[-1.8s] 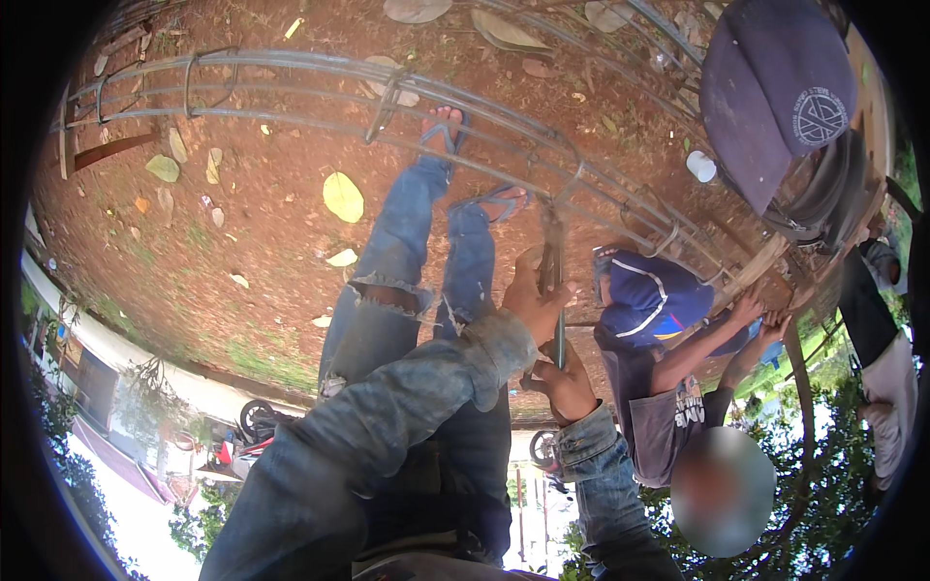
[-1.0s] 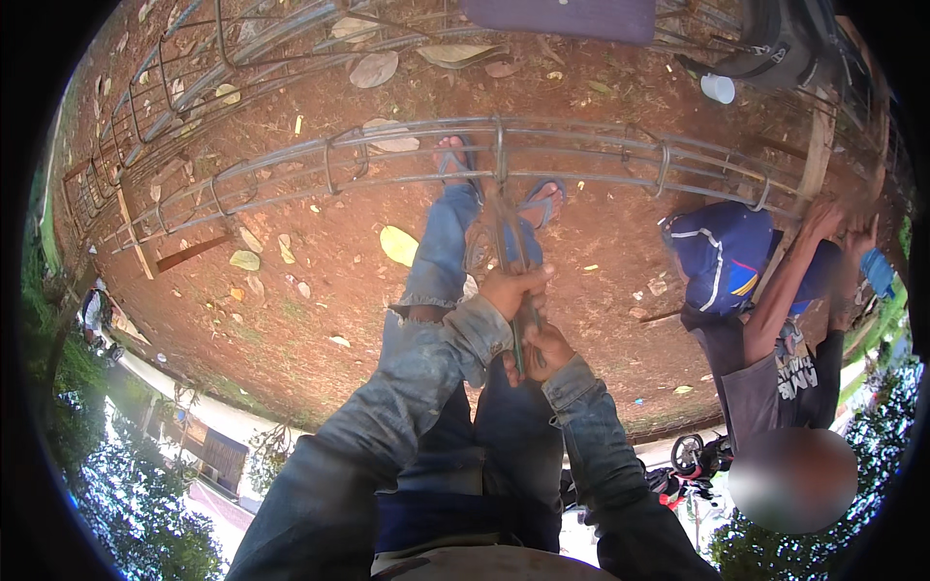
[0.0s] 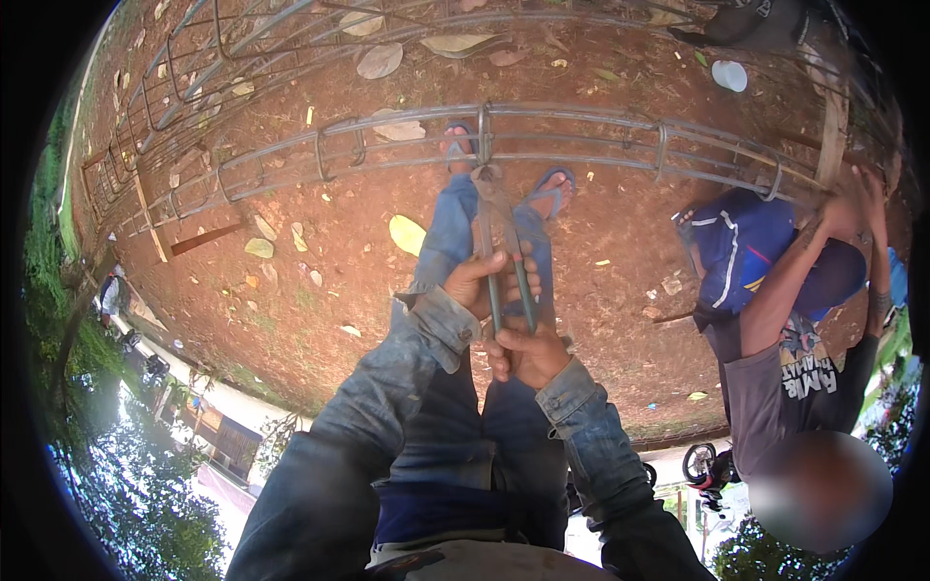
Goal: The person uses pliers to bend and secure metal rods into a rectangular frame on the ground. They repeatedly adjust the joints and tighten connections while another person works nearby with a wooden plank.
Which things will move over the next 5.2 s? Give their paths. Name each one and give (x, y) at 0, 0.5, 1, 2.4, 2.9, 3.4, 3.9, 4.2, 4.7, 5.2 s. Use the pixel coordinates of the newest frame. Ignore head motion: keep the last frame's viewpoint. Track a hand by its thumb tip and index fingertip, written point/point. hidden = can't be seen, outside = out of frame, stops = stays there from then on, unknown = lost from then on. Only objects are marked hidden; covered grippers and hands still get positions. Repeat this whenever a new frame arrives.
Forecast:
long metal pliers with green handles: (501, 247) (511, 210) (515, 216) (589, 226) (570, 134) (593, 127) stops
thin piece of tie wire: hidden hidden hidden hidden hidden (648, 242) (622, 250) (643, 267) (643, 182) (625, 182)
left hand: (513, 245)/(524, 252) (577, 230)/(568, 253) (616, 248)/(609, 243) (408, 228)/(407, 223) (535, 233)/(533, 230) (659, 200)/(653, 200) (621, 215)/(612, 212) (667, 237)/(653, 215) (636, 180)/(630, 155) (636, 193)/(625, 170)
right hand: (506, 330)/(490, 334) (547, 315)/(569, 294) (573, 345)/(572, 329) (571, 368)/(567, 366) (563, 224)/(585, 194) (686, 255)/(677, 242) (633, 277)/(628, 272) (643, 297)/(625, 293) (652, 206)/(642, 197) (635, 174)/(626, 168)

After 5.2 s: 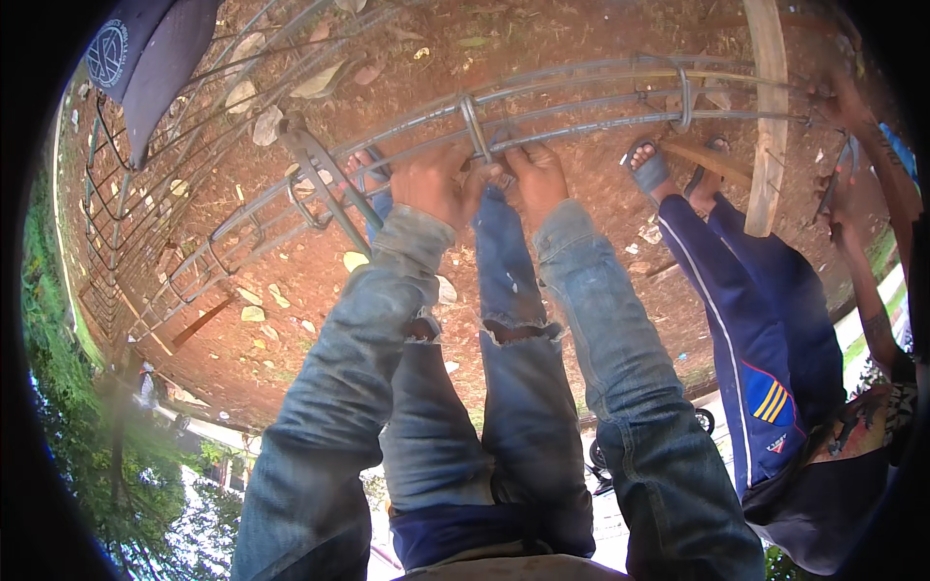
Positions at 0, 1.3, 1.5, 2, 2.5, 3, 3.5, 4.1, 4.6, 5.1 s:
thin piece of tie wire: (490, 163) (500, 156) (498, 178) (492, 158) (497, 165) (492, 163) (498, 164) (486, 164) (484, 161) (500, 187)
left hand: (495, 173)/(473, 152) (492, 140)/(463, 153) (506, 178)/(488, 160) (485, 172)/(472, 164) (487, 182)/(481, 165) (484, 162)/(485, 151) (508, 138)/(479, 138) (463, 155)/(450, 160) (457, 145)/(453, 131) (486, 196)/(503, 160)
right hand: (507, 146)/(496, 143) (503, 147)/(497, 137) (500, 145)/(491, 131) (497, 151)/(492, 140) (500, 157)/(491, 145) (501, 160)/(502, 152) (506, 164)/(508, 168) (502, 165)/(498, 165) (494, 163)/(490, 163) (510, 204)/(525, 199)

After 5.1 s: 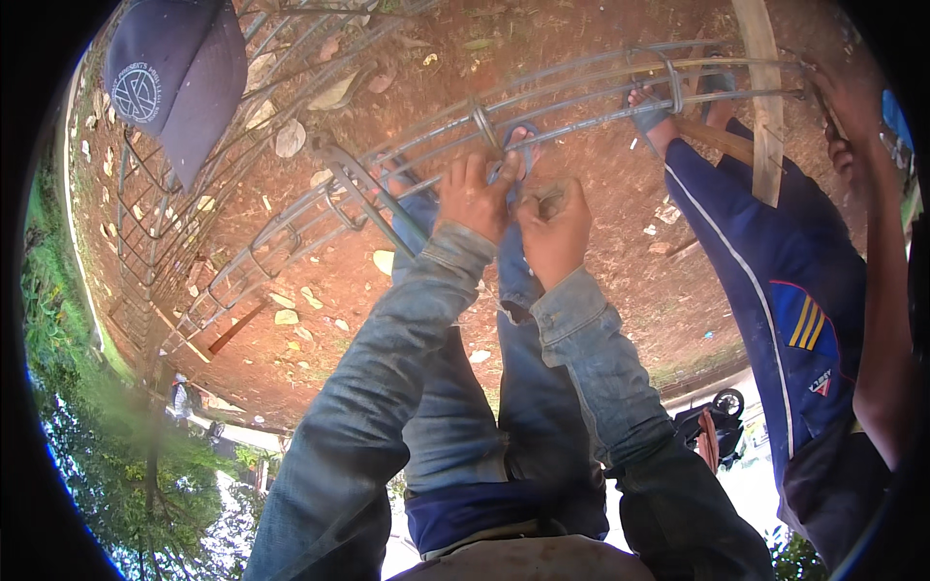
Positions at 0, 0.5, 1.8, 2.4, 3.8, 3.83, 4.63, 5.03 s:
long metal pliers with green handles: (371, 196) (371, 196) (363, 218) (573, 237) (618, 169) (621, 168) (537, 218) (535, 261)
thin piece of tie wire: (516, 182) (509, 155) hidden hidden hidden hidden hidden hidden
left hand: (504, 191)/(516, 158) (499, 183)/(507, 165) (400, 266)/(401, 247) (641, 202)/(609, 219) (608, 119)/(619, 134) (609, 120)/(618, 135) (608, 205)/(597, 238) (576, 192)/(601, 203)
right hand: (526, 197)/(538, 191) (539, 156)/(525, 141) (433, 265)/(432, 235) (658, 300)/(656, 282) (693, 191)/(693, 173) (689, 189)/(688, 171) (591, 319)/(593, 277) (573, 312)/(558, 317)

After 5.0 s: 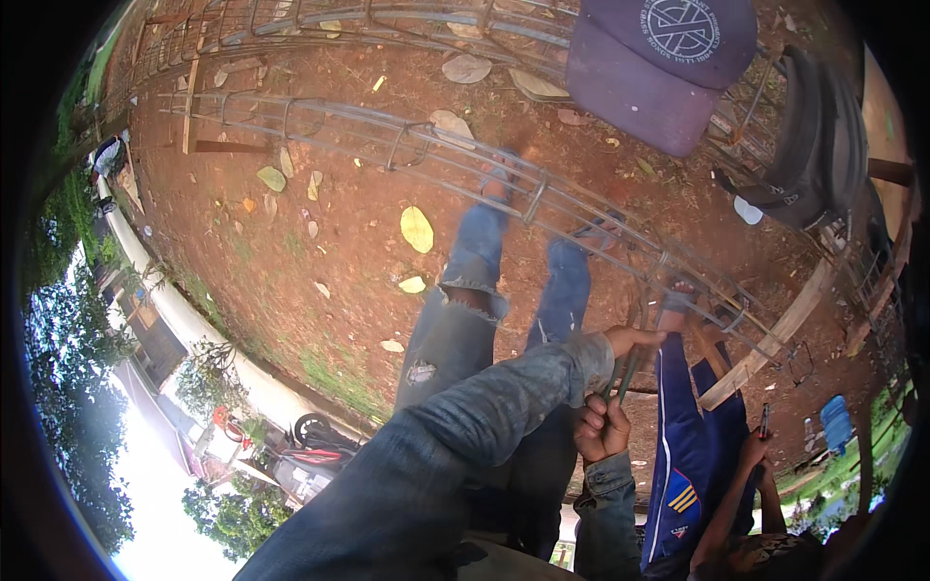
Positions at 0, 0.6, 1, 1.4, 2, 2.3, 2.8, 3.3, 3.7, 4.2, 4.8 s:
long metal pliers with green handles: (629, 356) (635, 338) (638, 320) (628, 353) (599, 369) (505, 65) (514, 36) hidden hidden hidden hidden
left hand: (659, 331)/(653, 342) (662, 314)/(660, 336) (665, 316)/(659, 337) (641, 307)/(636, 333) (502, 284)/(494, 290) (353, 289)/(357, 296) (292, 312)/(293, 318) (297, 373)/(297, 359) (296, 456)/(303, 448) (272, 438)/(278, 428) (242, 409)/(246, 399)
right hand: (616, 396)/(599, 391) (632, 387)/(615, 395) (602, 384)/(617, 369) (622, 384)/(608, 371) (585, 425)/(587, 406) (478, 149)/(477, 154) (522, 103)/(522, 114) (451, 393)/(461, 391) (341, 487)/(349, 483) (296, 485)/(300, 476) (249, 433)/(250, 423)

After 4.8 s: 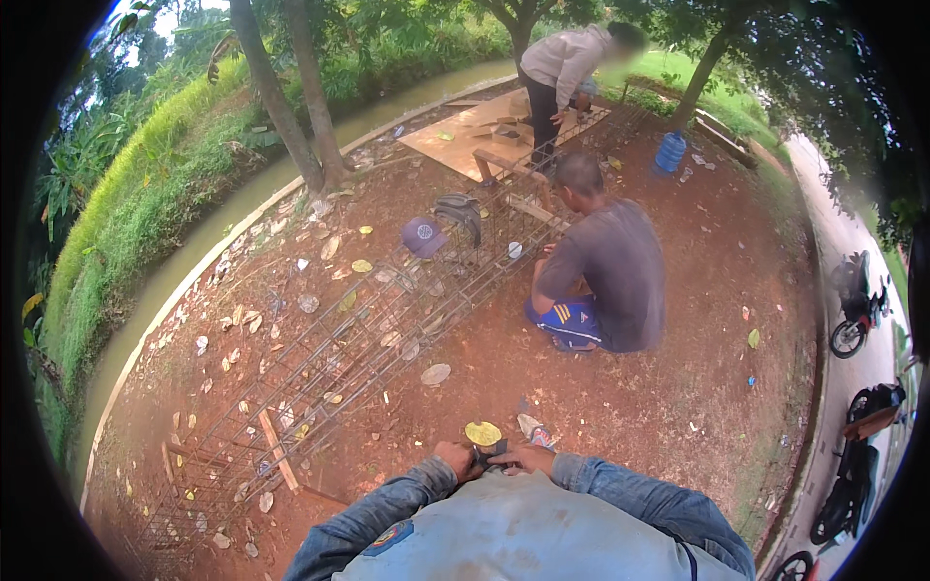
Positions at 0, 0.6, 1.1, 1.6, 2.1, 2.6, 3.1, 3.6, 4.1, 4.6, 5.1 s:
left hand: (480, 469)/(475, 457) (467, 476)/(468, 467) (375, 525)/(396, 533) (360, 526)/(380, 533) (453, 507)/(446, 506) (500, 472)/(496, 471) (523, 443)/(518, 434) (496, 459)/(493, 456) (491, 451)/(472, 430) (490, 453)/(484, 460) (473, 412)/(481, 421)
right hand: (504, 473)/(494, 463) (412, 463)/(414, 462) (542, 502)/(536, 486) (602, 461)/(586, 455) (522, 493)/(520, 487) (519, 463)/(514, 463) (510, 420)/(506, 422) (503, 413)/(497, 411) (502, 430)/(494, 429) (518, 435)/(506, 435) (498, 420)/(493, 422)

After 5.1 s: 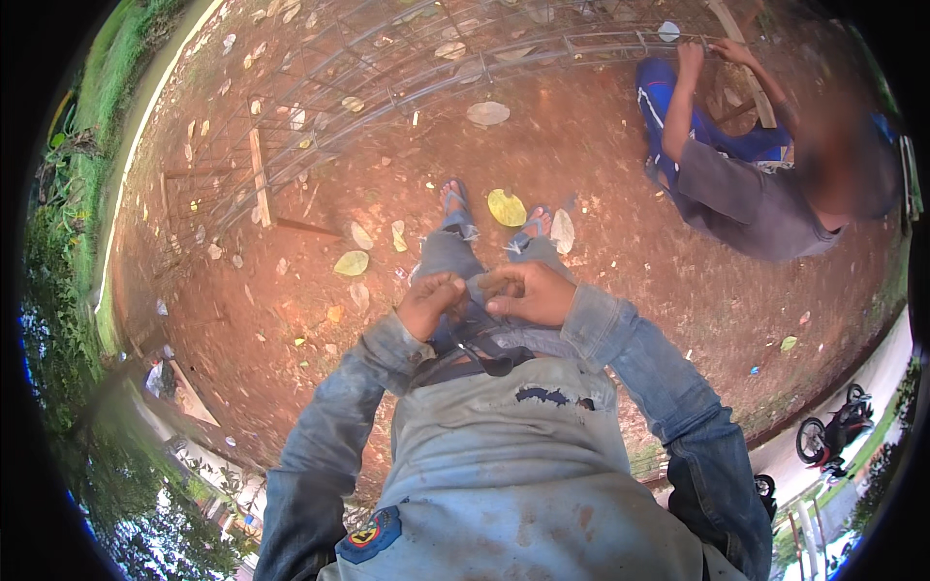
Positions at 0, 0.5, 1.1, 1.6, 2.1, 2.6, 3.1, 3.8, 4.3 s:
left hand: (462, 280)/(468, 298) (469, 305)/(458, 326) (493, 298)/(484, 314) (456, 231)/(442, 221) (404, 256)/(402, 241) (405, 210)/(421, 196) (382, 141)/(391, 141) (320, 177)/(327, 158) (324, 174)/(334, 158)
right hand: (494, 305)/(490, 294) (513, 298)/(502, 291) (522, 194)/(529, 180) (495, 296)/(497, 295) (461, 178)/(468, 193) (506, 98)/(534, 64) (460, 172)/(460, 168) (371, 121)/(377, 127) (387, 128)/(388, 132)

